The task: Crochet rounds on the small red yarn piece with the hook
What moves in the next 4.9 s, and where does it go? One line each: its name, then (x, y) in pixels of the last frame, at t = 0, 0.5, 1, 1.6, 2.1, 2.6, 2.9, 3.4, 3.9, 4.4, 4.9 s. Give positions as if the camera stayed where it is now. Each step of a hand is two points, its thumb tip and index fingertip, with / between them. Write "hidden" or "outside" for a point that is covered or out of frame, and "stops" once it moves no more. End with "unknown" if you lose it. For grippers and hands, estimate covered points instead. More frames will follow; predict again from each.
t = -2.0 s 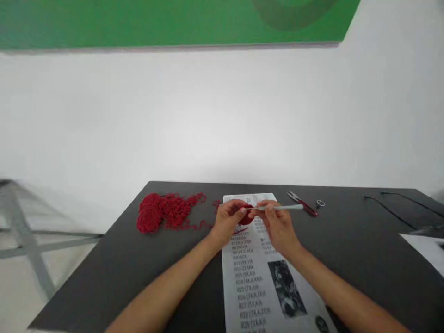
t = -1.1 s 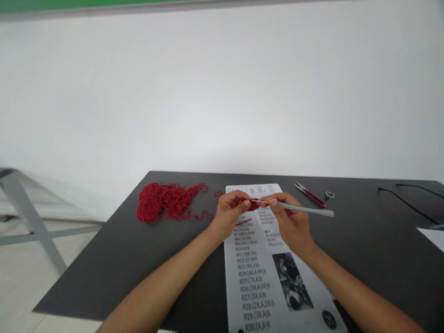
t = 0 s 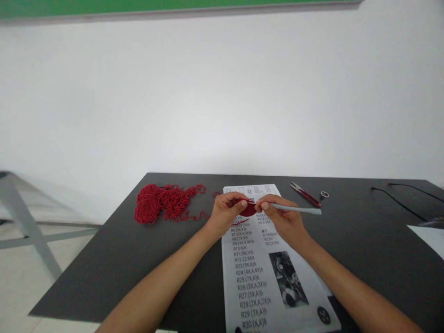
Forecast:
grey-handled crochet hook: (285, 208) (284, 203) (288, 202) (280, 234) (281, 232) (292, 206) (290, 201) (287, 200) (284, 199) (280, 199) (278, 205)
right hand: (261, 204)/(257, 209) (267, 199)/(262, 200) (271, 196)/(262, 202) (256, 219)/(251, 213) (258, 215)/(252, 210) (269, 201)/(263, 204) (270, 197)/(263, 204) (269, 197)/(262, 204) (265, 199)/(261, 206) (266, 196)/(261, 204) (268, 198)/(260, 200)

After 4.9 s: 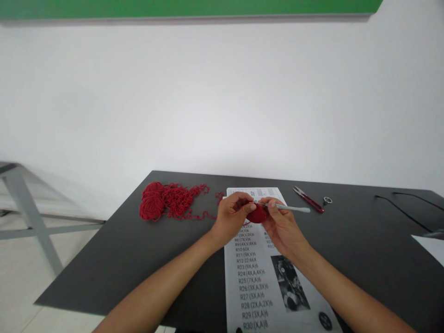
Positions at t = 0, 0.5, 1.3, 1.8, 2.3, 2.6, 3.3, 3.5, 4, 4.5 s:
left hand: (258, 204)/(254, 203) (264, 210)/(251, 193) (262, 211)/(254, 209) (261, 211)/(253, 210) (260, 213)/(253, 211) (260, 213)/(252, 211) (261, 212)/(255, 209) (261, 213)/(254, 210) (261, 213)/(254, 212) (261, 212)/(254, 207)
right hand: (271, 200)/(264, 202) (262, 206)/(260, 203) (274, 198)/(267, 203) (275, 198)/(268, 202) (275, 199)/(269, 204) (274, 199)/(269, 205) (274, 197)/(268, 203) (275, 197)/(269, 202) (271, 200)/(268, 206) (271, 200)/(266, 204)

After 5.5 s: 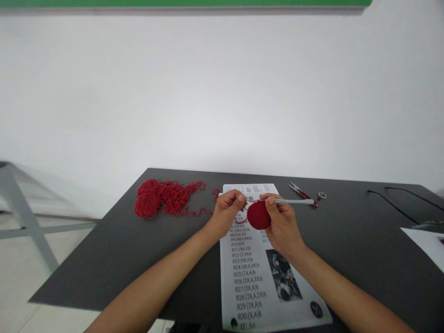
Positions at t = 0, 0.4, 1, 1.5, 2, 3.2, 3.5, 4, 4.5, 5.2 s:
grey-handled crochet hook: (283, 202) (282, 201) (280, 198) (269, 206) (286, 195) (279, 231) (288, 221) (295, 210) (290, 225) (298, 207)
small round red crochet piece: (259, 216) (259, 217) (259, 216) (248, 229) (263, 212) (250, 211) stops
left hand: (247, 196)/(245, 206) (243, 190)/(236, 204) (223, 180)/(249, 190) (197, 169)/(231, 172) (224, 177)/(252, 205) (258, 211)/(255, 188) (253, 207)/(256, 193) (259, 213)/(253, 189) (259, 212)/(252, 190) (257, 210)/(253, 190)
right hand: (269, 197)/(263, 199) (265, 199)/(262, 200) (264, 195)/(260, 199) (250, 207)/(249, 214) (268, 193)/(265, 198) (257, 210)/(254, 207) (261, 205)/(259, 205) (268, 199)/(263, 204) (260, 209)/(256, 206) (271, 199)/(266, 201)

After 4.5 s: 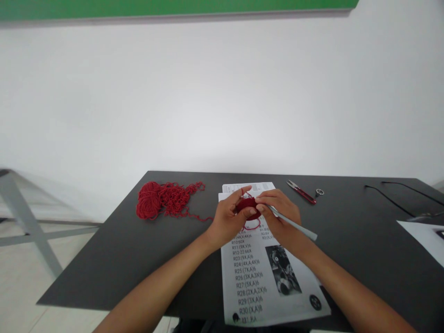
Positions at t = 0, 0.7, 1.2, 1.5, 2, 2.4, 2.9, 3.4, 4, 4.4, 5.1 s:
grey-handled crochet hook: (288, 221) (294, 204) (292, 198) (292, 199) (290, 198) (292, 197) (295, 198) (294, 202) (285, 201) (286, 201) (289, 199)
small round red crochet piece: (249, 209) (252, 209) (254, 213) (254, 213) (254, 213) (253, 212) (253, 213) (255, 212) (256, 213) stops
right hand: (259, 207)/(254, 204) (268, 197)/(264, 199) (271, 194)/(266, 196) (272, 194)/(267, 197) (274, 193)/(268, 196) (277, 193)/(269, 197) (275, 195)/(269, 198) (271, 197)/(265, 197) stops

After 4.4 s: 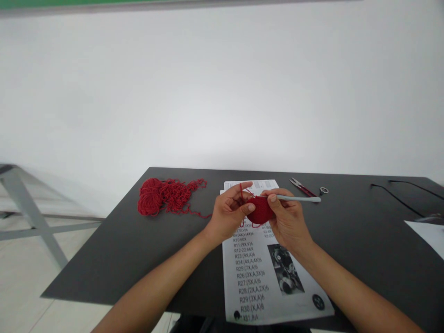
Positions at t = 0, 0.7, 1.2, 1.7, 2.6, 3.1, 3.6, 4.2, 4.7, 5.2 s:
grey-handled crochet hook: (289, 198) (292, 196) (296, 198) (303, 198) (303, 211) (272, 228) (281, 231) (283, 226) (283, 218) (287, 205)
small round red crochet piece: (259, 210) (261, 211) (259, 211) (258, 212) (254, 210) (252, 209) (247, 204) (237, 197) (234, 196) (247, 209)
left hand: (258, 207)/(253, 184) (258, 206)/(252, 181) (257, 206)/(255, 185) (256, 206)/(255, 185) (251, 207)/(254, 186) (252, 203)/(252, 184) (250, 199)/(248, 179) (244, 194)/(248, 180) (242, 195)/(246, 181) (252, 202)/(251, 181)
right hand: (270, 195)/(270, 194) (269, 195)/(268, 195) (273, 194)/(266, 197) (273, 195)/(266, 198) (266, 207)/(262, 206) (255, 214)/(246, 207) (257, 210)/(251, 205) (254, 207)/(251, 204) (259, 203)/(253, 203) (267, 196)/(260, 200)

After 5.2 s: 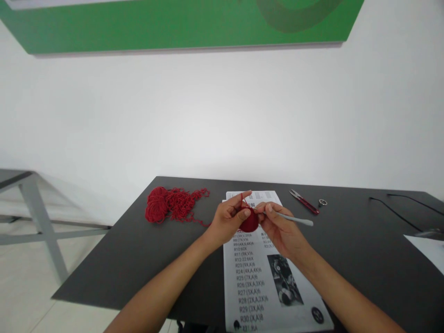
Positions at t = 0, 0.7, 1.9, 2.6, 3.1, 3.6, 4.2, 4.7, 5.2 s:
grey-handled crochet hook: (284, 216) (287, 217) (286, 229) (278, 217) (278, 230) (279, 243) (286, 224) (285, 219) (282, 225)
small round red crochet piece: (248, 219) (244, 222) (235, 223) (246, 227) (247, 218) (250, 221) (247, 225) (244, 219) (239, 220)
left hand: (253, 212)/(252, 193) (252, 223)/(251, 192) (231, 215)/(246, 205) (246, 224)/(257, 203) (258, 222)/(256, 196) (253, 211)/(257, 199) (258, 226)/(255, 194) (254, 220)/(249, 189) (247, 219)/(249, 194)
right hand: (266, 207)/(260, 211) (270, 208)/(262, 212) (268, 223)/(260, 226) (273, 206)/(268, 211) unknown

